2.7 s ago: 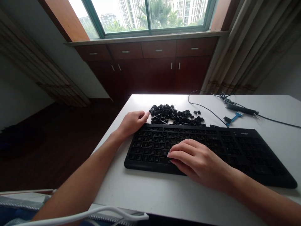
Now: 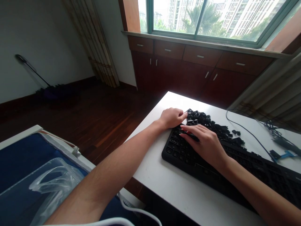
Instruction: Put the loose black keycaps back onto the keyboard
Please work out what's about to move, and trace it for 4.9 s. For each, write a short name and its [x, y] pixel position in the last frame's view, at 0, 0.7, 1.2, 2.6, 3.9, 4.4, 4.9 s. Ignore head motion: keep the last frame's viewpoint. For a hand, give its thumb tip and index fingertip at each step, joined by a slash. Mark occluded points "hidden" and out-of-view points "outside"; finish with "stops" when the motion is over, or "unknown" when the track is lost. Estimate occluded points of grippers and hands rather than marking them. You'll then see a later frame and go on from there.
left hand: [189, 113]/[180, 121] [188, 114]/[180, 121] [187, 114]/[180, 121] [199, 108]/[196, 106] [214, 113]/[210, 117] [186, 130]/[187, 123] [191, 133]/[192, 125]
right hand: [184, 136]/[181, 128] [182, 140]/[180, 136] [184, 139]/[179, 137] [227, 163]/[251, 179] [237, 157]/[241, 151] [233, 159]/[236, 152] [232, 162]/[238, 159]

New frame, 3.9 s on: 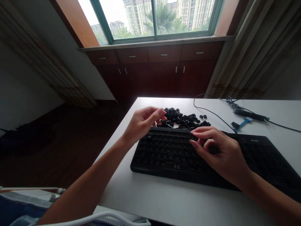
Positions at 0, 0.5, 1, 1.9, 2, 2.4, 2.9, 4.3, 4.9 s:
left hand: [163, 111]/[166, 115] [151, 135]/[155, 126] [157, 135]/[160, 126] [167, 136]/[167, 125] [169, 139]/[168, 127] [169, 124]/[167, 125] [166, 122]/[166, 125] [165, 119]/[164, 122] [166, 119]/[164, 123]
right hand: [195, 145]/[195, 139] [193, 148]/[191, 142] [193, 151]/[194, 148] [193, 152]/[190, 148] [192, 152]/[190, 147] [190, 152]/[184, 147] [173, 143]/[170, 143] [167, 139]/[179, 132] [164, 141]/[173, 137]

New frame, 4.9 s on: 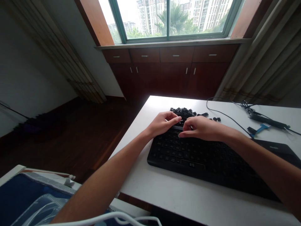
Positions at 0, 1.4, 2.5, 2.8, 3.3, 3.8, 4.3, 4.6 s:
thin white stick tool: [179, 122] [173, 122] stops
right hand: [180, 138]/[187, 136] [183, 131]/[189, 133] [184, 135]/[185, 135] [184, 135]/[185, 136] [184, 135]/[186, 136] [185, 137]/[182, 137] [182, 138]/[182, 134] [182, 139]/[187, 132]

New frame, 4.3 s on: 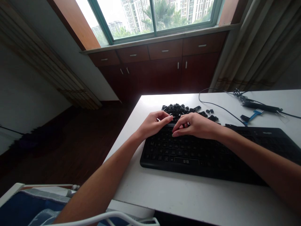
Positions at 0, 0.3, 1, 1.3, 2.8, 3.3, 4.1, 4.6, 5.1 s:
thin white stick tool: [164, 122] [164, 121] [164, 121] [163, 120] [159, 114] [166, 117] [166, 117] [167, 118] [164, 118]
small black keycap: hidden hidden hidden hidden [176, 106] [161, 136] [163, 133] hidden hidden
left hand: [174, 117]/[171, 121] [174, 117]/[171, 121] [174, 116]/[171, 120] [173, 115]/[170, 119] [163, 109]/[164, 112] [166, 112]/[165, 115] [167, 114]/[167, 116] [167, 114]/[166, 116] [163, 112]/[157, 121]
right hand: [173, 136]/[174, 132] [174, 137]/[179, 129] [174, 136]/[182, 127] [175, 137]/[182, 128] [176, 107]/[176, 105] [160, 137]/[163, 137] [163, 131]/[166, 136] [160, 136]/[167, 137] [161, 134]/[167, 136]

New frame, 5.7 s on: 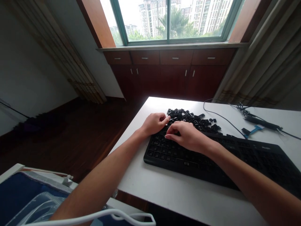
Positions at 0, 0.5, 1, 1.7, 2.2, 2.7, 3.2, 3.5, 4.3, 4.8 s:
left hand: [171, 117]/[164, 124] [171, 118]/[164, 124] [170, 118]/[164, 124] [170, 119]/[165, 124] [170, 119]/[165, 124] [171, 127]/[170, 125] [167, 138]/[172, 126] [167, 139]/[171, 126] [167, 136]/[172, 126] [166, 139]/[171, 126]
right hand: [167, 136]/[168, 137] [168, 139]/[164, 137] [170, 138]/[166, 139] [169, 145]/[164, 144] [169, 145]/[166, 144] [168, 145]/[167, 145] [170, 141]/[170, 128] [170, 141]/[169, 126] [169, 141]/[168, 130] [169, 141]/[167, 130]

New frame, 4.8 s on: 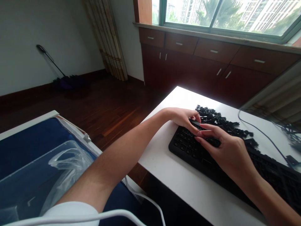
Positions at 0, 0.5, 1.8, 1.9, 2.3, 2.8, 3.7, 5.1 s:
thin white stick tool: hidden hidden [185, 127] [185, 125] [184, 128] [190, 122] hidden hidden
left hand: [196, 134]/[200, 123] [203, 137]/[201, 123] [196, 136]/[206, 136] [196, 135]/[206, 134] [197, 137]/[205, 137] [192, 140]/[208, 138] [193, 138]/[206, 139] [255, 132]/[239, 125]
right hand: [200, 138]/[200, 125] [226, 146]/[227, 135] [255, 156]/[250, 148] [255, 157]/[250, 148] [255, 158]/[250, 150] [253, 158]/[247, 150] [251, 158]/[245, 152] [260, 155]/[256, 145]

